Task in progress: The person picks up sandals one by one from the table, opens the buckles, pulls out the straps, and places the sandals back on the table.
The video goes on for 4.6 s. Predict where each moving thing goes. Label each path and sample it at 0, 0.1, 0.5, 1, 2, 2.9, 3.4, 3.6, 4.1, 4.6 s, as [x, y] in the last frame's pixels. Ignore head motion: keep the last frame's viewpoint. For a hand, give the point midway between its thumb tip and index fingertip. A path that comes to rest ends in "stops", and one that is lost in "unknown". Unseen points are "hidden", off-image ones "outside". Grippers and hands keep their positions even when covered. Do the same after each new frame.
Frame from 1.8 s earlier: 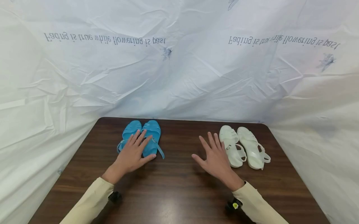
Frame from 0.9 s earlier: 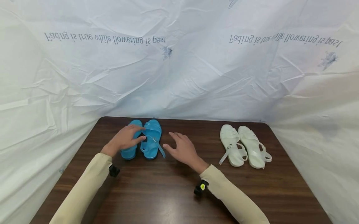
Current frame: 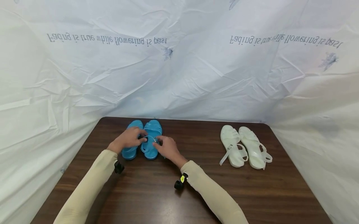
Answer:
blue sandal: [152, 139] [152, 139] [152, 139] [152, 139] [167, 136] [187, 159] [187, 166] stops
left hand: [147, 138] [147, 139] [147, 139] [149, 137] [164, 132] [185, 157] [185, 164] [185, 166] [186, 169] [187, 170]
right hand: [154, 140] [154, 141] [154, 141] [155, 141] [171, 136] [193, 161] [194, 167] [194, 169] [193, 173] [195, 174]

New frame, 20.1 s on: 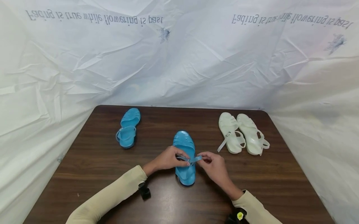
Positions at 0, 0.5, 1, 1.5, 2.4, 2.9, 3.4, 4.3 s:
right hand: [198, 159] [202, 167] [195, 162] [190, 163] [188, 165] [187, 164] [186, 165] [190, 168]

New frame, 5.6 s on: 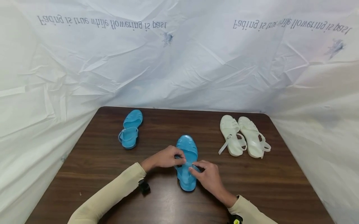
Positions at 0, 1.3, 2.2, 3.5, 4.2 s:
left hand: [187, 164] [189, 166] [186, 165] [185, 163] [195, 155]

